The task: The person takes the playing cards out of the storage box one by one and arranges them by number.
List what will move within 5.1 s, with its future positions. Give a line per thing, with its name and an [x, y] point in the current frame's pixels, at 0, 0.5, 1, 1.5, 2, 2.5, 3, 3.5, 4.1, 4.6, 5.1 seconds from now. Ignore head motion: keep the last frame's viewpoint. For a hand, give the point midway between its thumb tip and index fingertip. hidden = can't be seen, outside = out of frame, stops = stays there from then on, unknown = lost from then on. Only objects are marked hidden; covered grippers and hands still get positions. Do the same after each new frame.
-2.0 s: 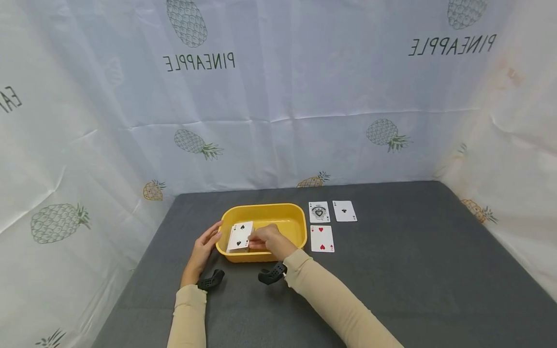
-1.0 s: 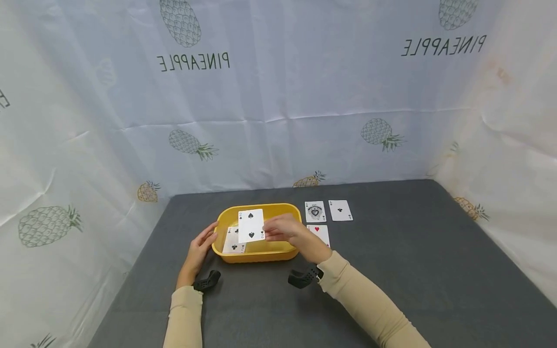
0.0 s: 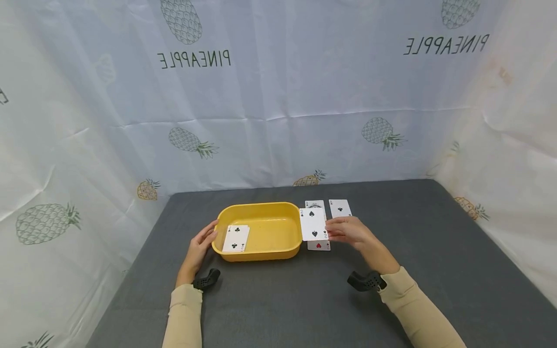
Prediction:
two of spades playing card: [313, 223] [339, 231] [347, 235] stops
right hand: [326, 228] [351, 238] [360, 240] [360, 242] [360, 242] [347, 236] [315, 229] [281, 229] [260, 230] [248, 236] [245, 237]

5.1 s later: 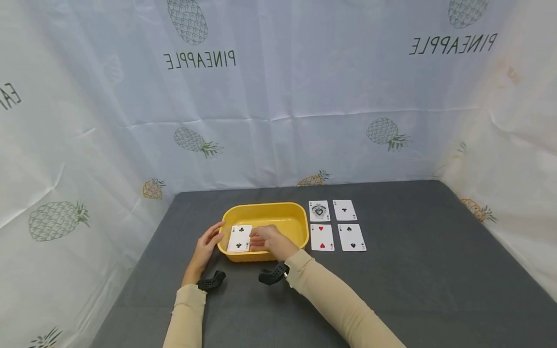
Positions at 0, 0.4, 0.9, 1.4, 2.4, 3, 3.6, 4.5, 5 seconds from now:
two of clubs playing card: [240, 238] [239, 236] [239, 236] [240, 234] [239, 225] [255, 219] [289, 217] [352, 217] [373, 225]
right hand: [249, 237] [245, 239] [245, 241] [247, 239] [246, 229] [264, 224] [300, 222] [365, 223] [385, 232]

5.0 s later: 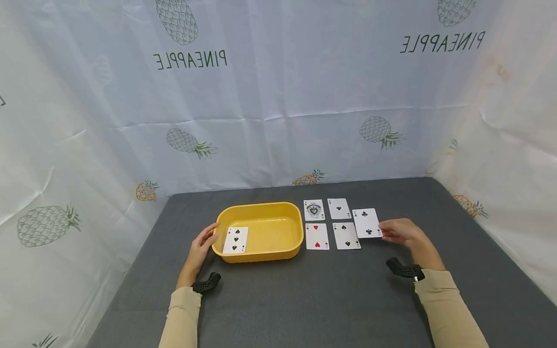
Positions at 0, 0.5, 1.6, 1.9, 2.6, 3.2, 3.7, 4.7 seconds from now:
two of clubs playing card: [367, 223] hidden [375, 235] stops

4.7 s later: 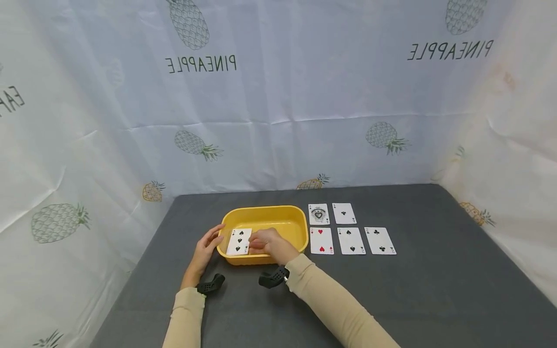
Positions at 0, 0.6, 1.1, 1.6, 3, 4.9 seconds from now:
three of spades playing card: [239, 242] [238, 240] [239, 240] [240, 239] [257, 224] [388, 229]
right hand: [248, 241] [245, 242] [249, 241] [249, 241] [267, 226] [405, 233]

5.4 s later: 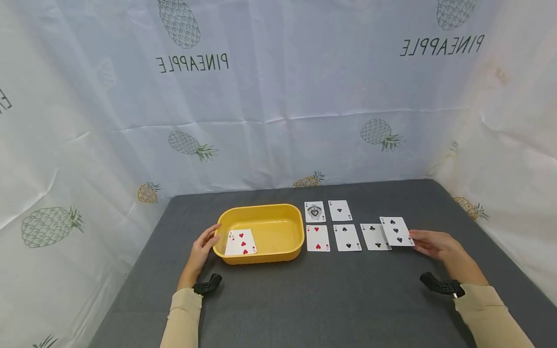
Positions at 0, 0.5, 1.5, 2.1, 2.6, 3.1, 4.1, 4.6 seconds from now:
three of spades playing card: [364, 239] [340, 258] [319, 278] [320, 270] stops

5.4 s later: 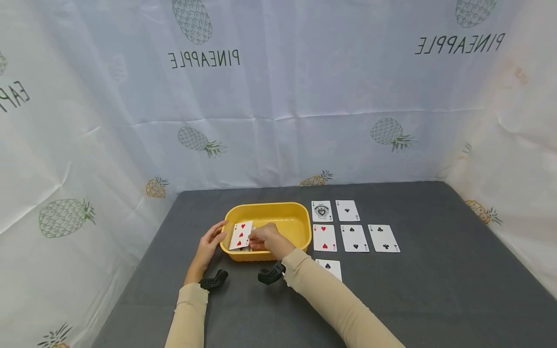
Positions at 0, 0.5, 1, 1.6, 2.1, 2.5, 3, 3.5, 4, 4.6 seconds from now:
three of hearts playing card: [241, 235] [242, 232] [251, 222] [272, 220] [297, 225] [321, 240] [343, 258] [359, 269] [362, 275] [362, 276]
right hand: [248, 238] [250, 237] [258, 229] [283, 228] [309, 233] [331, 247] [355, 267] [372, 278] [378, 284] [371, 280]

